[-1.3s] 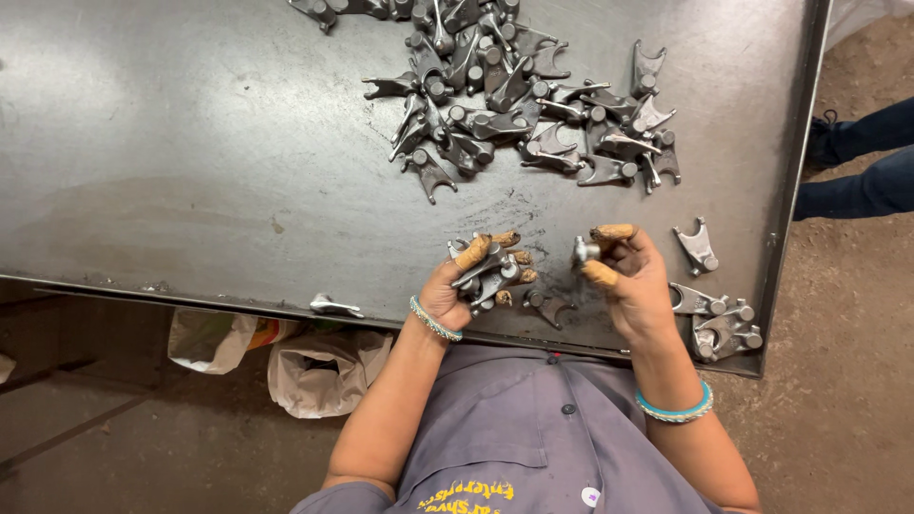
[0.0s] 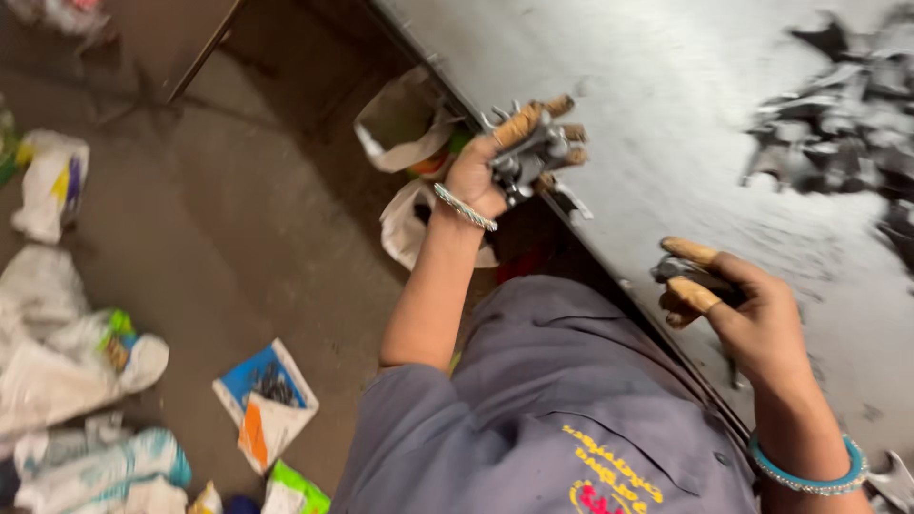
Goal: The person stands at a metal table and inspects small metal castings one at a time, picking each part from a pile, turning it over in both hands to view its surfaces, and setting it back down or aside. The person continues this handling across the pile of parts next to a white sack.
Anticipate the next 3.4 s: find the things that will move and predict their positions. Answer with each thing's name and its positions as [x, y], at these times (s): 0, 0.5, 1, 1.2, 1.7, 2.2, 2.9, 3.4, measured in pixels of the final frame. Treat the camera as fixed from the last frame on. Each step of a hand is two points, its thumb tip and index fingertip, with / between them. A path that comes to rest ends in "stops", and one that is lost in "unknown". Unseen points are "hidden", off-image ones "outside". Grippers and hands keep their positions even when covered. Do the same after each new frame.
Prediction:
bunch of metal fork castings: [528, 154] [400, 142] [483, 152] [593, 152] [729, 178] [718, 266] [683, 260] [707, 287]
metal fork casting: hidden hidden hidden hidden hidden [830, 332] [843, 359] [820, 363]
left hand: [520, 119]/[560, 109] [375, 125]/[392, 111] [476, 118]/[507, 100] [604, 111]/[635, 80] [768, 158]/[787, 134] [751, 262]/[769, 239] [708, 244]/[727, 238] [734, 270]/[750, 269]
right hand: [673, 285]/[666, 250] [481, 287]/[470, 265] [568, 248]/[565, 218] [722, 182]/[758, 137] [763, 234]/[792, 199] [791, 373]/[839, 357] [821, 372]/[888, 376] [863, 402]/[831, 370]

